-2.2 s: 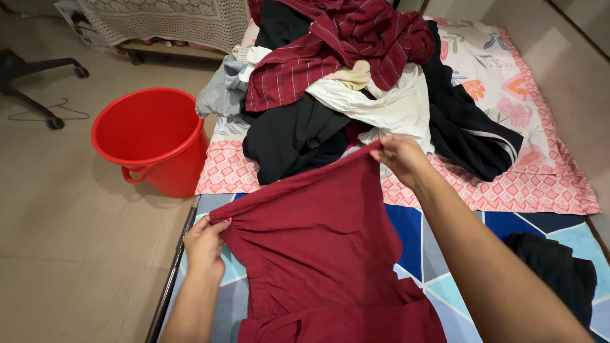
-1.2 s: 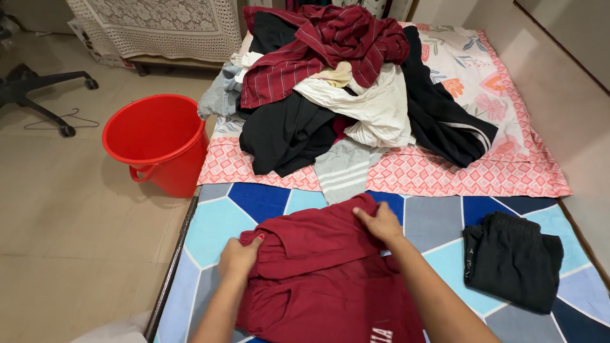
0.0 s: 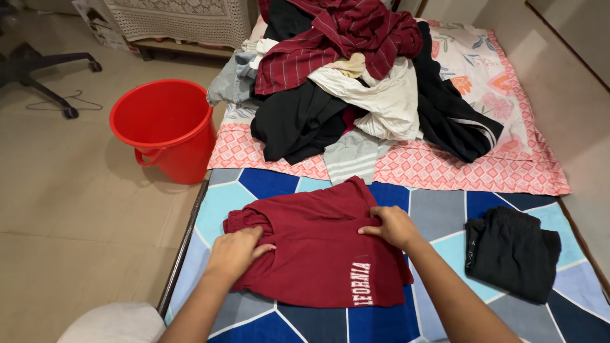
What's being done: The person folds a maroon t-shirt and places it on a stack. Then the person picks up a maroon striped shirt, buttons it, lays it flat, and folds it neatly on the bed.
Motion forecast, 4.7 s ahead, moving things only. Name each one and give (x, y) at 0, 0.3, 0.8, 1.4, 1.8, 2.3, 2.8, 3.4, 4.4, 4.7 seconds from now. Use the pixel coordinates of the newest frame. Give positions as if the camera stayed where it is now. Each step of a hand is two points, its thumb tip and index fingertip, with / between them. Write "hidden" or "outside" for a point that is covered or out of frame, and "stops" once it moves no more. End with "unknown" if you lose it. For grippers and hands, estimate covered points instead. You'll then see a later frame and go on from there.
maroon garment with white lettering: (315, 248) (310, 240) (314, 244) (296, 238) (289, 240) (288, 232) (295, 240) (281, 243) (468, 226) (529, 247)
left hand: (274, 246)/(256, 236) (294, 263)/(296, 228) (304, 259)/(288, 225) (309, 260)/(310, 238) (305, 243)/(287, 214) (325, 266)/(297, 232) (308, 248)/(311, 220) (267, 236)/(260, 239) (455, 224)/(449, 182) (509, 247)/(540, 220)
right hand: (358, 230)/(369, 214) (313, 240)/(318, 212) (358, 242)/(383, 217) (317, 257)/(321, 216) (307, 275)/(306, 265) (315, 209)/(349, 213) (310, 235)/(323, 203) (283, 245)/(283, 220) (485, 220)/(497, 193) (541, 245)/(565, 219)

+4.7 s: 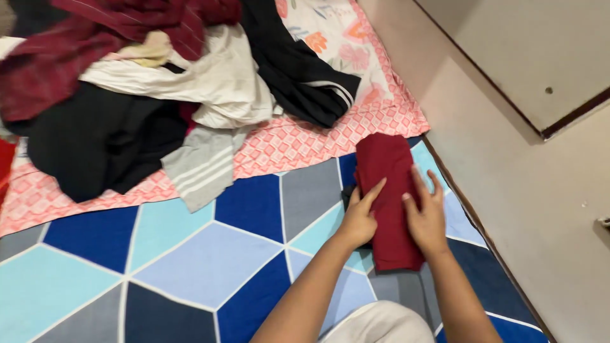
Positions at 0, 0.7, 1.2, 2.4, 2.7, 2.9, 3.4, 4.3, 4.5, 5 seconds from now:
maroon garment with white lettering: (391, 202) (377, 186) (389, 185) stops
maroon striped shirt: (105, 29) (105, 29) (105, 29) (105, 29) (105, 29) (105, 29) (105, 29) (235, 190) (227, 182) (197, 197)
white garment: (214, 84) (214, 84) (214, 84) (198, 142) (212, 276) (214, 284) (204, 290) (293, 84) (272, 107) (171, 122)
left hand: (369, 211)/(386, 175) (357, 216)/(362, 179) (213, 222)/(208, 180) (143, 178)/(173, 176) (164, 251)/(191, 240) (199, 294)/(193, 274) (166, 263)/(121, 230) (47, 207)/(63, 204) (142, 264)/(135, 243) (152, 312)/(142, 266)
right hand: (398, 197)/(409, 164) (386, 203)/(400, 176) (255, 214)/(239, 176) (236, 213)/(235, 209) (229, 271)/(234, 252) (219, 315)/(228, 283) (218, 305)/(266, 254) (270, 124)/(282, 106) (261, 131)/(254, 98) (173, 216)/(189, 200)

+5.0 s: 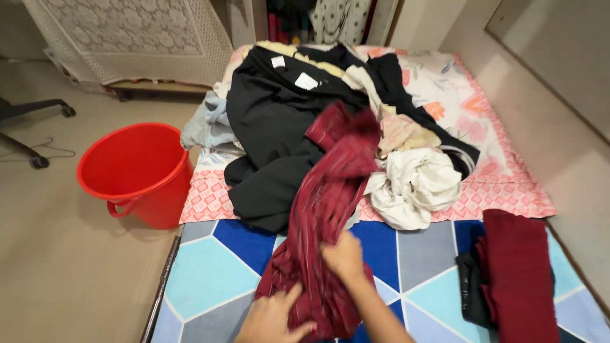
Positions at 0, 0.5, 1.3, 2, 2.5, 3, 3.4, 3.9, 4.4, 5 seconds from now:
maroon striped shirt: (322, 229) (312, 273) (324, 296) outside (360, 249) outside (388, 235) (350, 291) (349, 300) (347, 297)
left hand: (309, 322)/(299, 279) (138, 293)/(132, 266) (114, 297)/(134, 190) (440, 170)/(442, 105) (322, 113)/(305, 83) unknown
right hand: (323, 243)/(333, 232) (460, 235)/(442, 228) outside/(332, 311) (452, 230)/(452, 176) outside/(599, 20) unknown

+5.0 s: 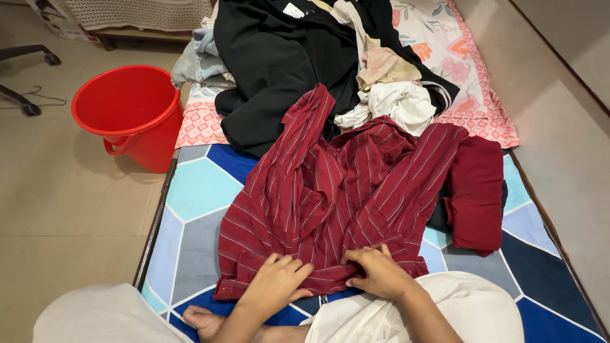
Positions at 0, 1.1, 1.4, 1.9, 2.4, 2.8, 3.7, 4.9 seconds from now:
maroon striped shirt: (329, 205) (328, 149) (323, 193) (321, 200) (327, 198) (320, 204) (291, 162) (305, 231)
left hand: (310, 293)/(306, 268) (222, 110)/(206, 87) (227, 233)/(223, 222) (222, 269)/(224, 259) (253, 284)/(239, 265) (276, 290)/(280, 270) (90, 106)/(87, 102) (315, 235)/(312, 231)
right hand: (348, 288)/(347, 267) (453, 142)/(454, 142) (384, 252)/(392, 258) (388, 258)/(391, 261) (392, 266)/(398, 247) (347, 287)/(342, 263) (491, 136)/(479, 147) (320, 231)/(319, 225)

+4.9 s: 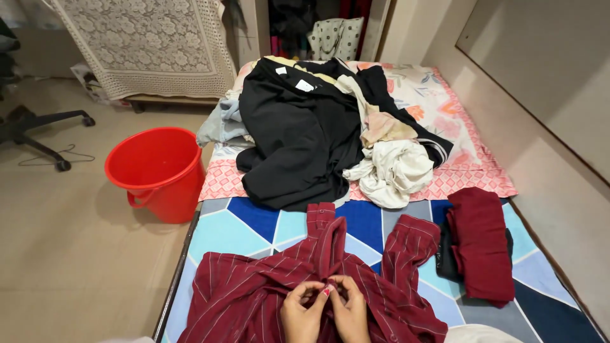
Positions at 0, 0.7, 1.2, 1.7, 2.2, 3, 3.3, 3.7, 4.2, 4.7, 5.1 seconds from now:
maroon striped shirt: (315, 286) (318, 295) (324, 296) (321, 299) (322, 303) (321, 303) (320, 303) (318, 306) stops
right hand: (329, 285)/(328, 279) (328, 282)/(327, 274) (353, 270)/(356, 268) (334, 287)/(333, 287) (336, 286)/(336, 285) (337, 289)/(335, 288) (336, 289)/(335, 286) (337, 287)/(335, 283) (330, 297)/(334, 285) (336, 291)/(337, 285) (335, 291)/(337, 285)

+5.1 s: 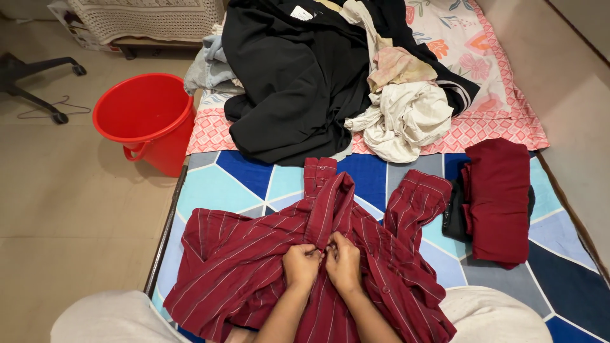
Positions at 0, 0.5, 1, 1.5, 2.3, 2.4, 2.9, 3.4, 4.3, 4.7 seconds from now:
maroon striped shirt: (313, 262) (309, 262) (309, 261) (310, 263) (308, 261) (310, 262) (312, 262) (315, 266) (313, 263) (332, 218)
left hand: (318, 250)/(317, 247) (318, 244)/(315, 244) (316, 247)/(311, 242) (315, 255)/(314, 248) (315, 250)/(312, 246) (317, 251)/(314, 247) (318, 254)/(314, 249) (319, 256)/(319, 252) (276, 220)/(273, 215) (282, 166)/(269, 145)
right hand: (330, 247)/(332, 241) (328, 250)/(332, 239) (329, 251)/(327, 249) (331, 255)/(328, 248) (328, 249)/(329, 244) (329, 249)/(329, 245) (330, 251)/(331, 249) (330, 253)/(330, 254) (363, 254)/(369, 236) (423, 134)/(424, 131)

